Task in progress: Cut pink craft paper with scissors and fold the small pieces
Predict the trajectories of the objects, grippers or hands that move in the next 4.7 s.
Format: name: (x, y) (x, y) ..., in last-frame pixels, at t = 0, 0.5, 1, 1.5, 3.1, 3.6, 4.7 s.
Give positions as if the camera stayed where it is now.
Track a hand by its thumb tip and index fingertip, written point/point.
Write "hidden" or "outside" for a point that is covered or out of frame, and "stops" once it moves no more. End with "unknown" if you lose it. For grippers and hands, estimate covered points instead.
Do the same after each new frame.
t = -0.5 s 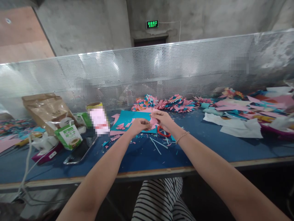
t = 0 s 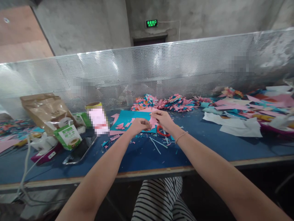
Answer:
small pink paper piece: (153, 120) (150, 121) (150, 121) (152, 119) (140, 118) (139, 115) (137, 115)
red and yellow handled scissors: (162, 131) (162, 131) (162, 131) (162, 131) (160, 128) (160, 125) (150, 116)
left hand: (153, 127)/(150, 125) (150, 119)/(149, 123) (151, 121)/(149, 123) (152, 122)/(150, 124) (142, 117)/(139, 116) (142, 114)/(138, 118) (139, 112)/(137, 113)
right hand: (152, 114)/(151, 116) (149, 117)/(148, 118) (150, 116)/(149, 116) (152, 113)/(151, 115) (160, 128)/(160, 125) (160, 129)/(166, 123) (150, 121)/(148, 117)

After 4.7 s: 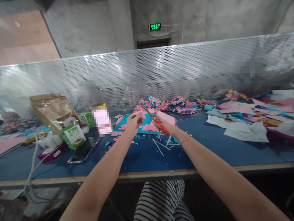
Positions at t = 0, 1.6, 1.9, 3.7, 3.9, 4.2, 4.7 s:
right hand: (153, 122)/(151, 118) (149, 122)/(151, 127) unknown

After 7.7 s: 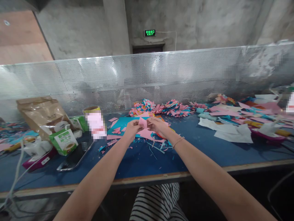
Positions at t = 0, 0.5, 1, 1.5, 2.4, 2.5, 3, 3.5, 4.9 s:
small pink paper piece: (143, 123) (142, 122) (143, 122) (142, 122) (145, 124) (146, 124) (147, 125) (148, 127) (146, 122)
left hand: (145, 125)/(143, 122) (145, 123)/(142, 123) (146, 123)/(142, 122) (145, 123)/(142, 122) (148, 127)/(146, 124) (147, 125)/(146, 123) (147, 124)/(148, 124) (148, 126)/(149, 126) (146, 124)/(145, 122)
right hand: (148, 120)/(148, 122) (145, 124)/(147, 128) (147, 119)/(149, 126) (146, 121)/(149, 128) (146, 121)/(149, 127) stops

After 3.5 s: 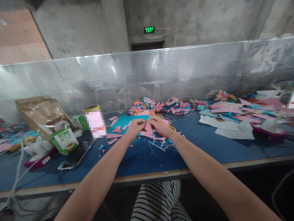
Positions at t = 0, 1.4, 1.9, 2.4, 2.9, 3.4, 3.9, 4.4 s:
small pink paper piece: (148, 125) (146, 120) (144, 120) (146, 119) (145, 121) stops
left hand: (148, 124)/(149, 124) (146, 122)/(145, 120) (145, 122)/(143, 121) (146, 121)/(144, 120) (145, 123)/(143, 120) (142, 120)/(143, 120) (145, 121)/(144, 120) (146, 121)/(144, 121)
right hand: (148, 121)/(152, 125) (147, 119)/(150, 124) (146, 122)/(147, 121) stops

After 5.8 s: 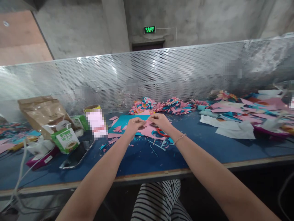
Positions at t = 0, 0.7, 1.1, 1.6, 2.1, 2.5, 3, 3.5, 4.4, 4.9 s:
small pink paper piece: (148, 122) (143, 120) (138, 118) (136, 118) (136, 117) (136, 117) (136, 117) (139, 119) (146, 120) (146, 121)
red and yellow handled scissors: (159, 131) (159, 128) (158, 122) (150, 123) (148, 121) (148, 121) (148, 121) (158, 127) (159, 131) (159, 131)
left hand: (146, 121)/(144, 123) (144, 118)/(142, 120) (139, 116)/(139, 116) (138, 114)/(138, 116) (138, 114)/(138, 117) (137, 114)/(137, 116) (137, 114)/(136, 117) (140, 117)/(140, 117) (145, 120)/(144, 120) (146, 121)/(146, 121)
right hand: (149, 119)/(149, 121) (159, 132)/(161, 130) (157, 122)/(160, 123) (147, 125)/(150, 126) (147, 125)/(151, 127) (147, 126)/(152, 126) (149, 123)/(153, 126) (157, 127)/(158, 125) (148, 119)/(148, 120) (146, 121)/(149, 124)

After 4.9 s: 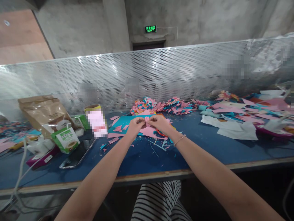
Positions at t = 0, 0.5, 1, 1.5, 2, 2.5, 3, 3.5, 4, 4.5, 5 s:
small pink paper piece: (147, 121) (147, 120) (147, 121) (147, 121) (147, 122) (148, 122) (148, 122) (148, 123) (148, 124) (140, 120) (142, 118)
left hand: (147, 121)/(146, 121) (147, 120)/(146, 120) (146, 121)/(145, 120) (144, 123)/(146, 119) (145, 121)/(146, 120) (148, 122)/(146, 122) (148, 122)/(147, 122) (149, 123)/(148, 123) (147, 123)/(147, 125) (144, 117)/(143, 122) (142, 117)/(140, 120)
right hand: (147, 121)/(150, 124) (150, 121)/(153, 121) (151, 122)/(153, 120) (153, 121)/(152, 118) (150, 120)/(150, 117) (151, 120)/(151, 116) (149, 121)/(149, 120) (149, 121)/(148, 122) (149, 122)/(149, 123) (151, 119)/(147, 117) (160, 129)/(159, 126)

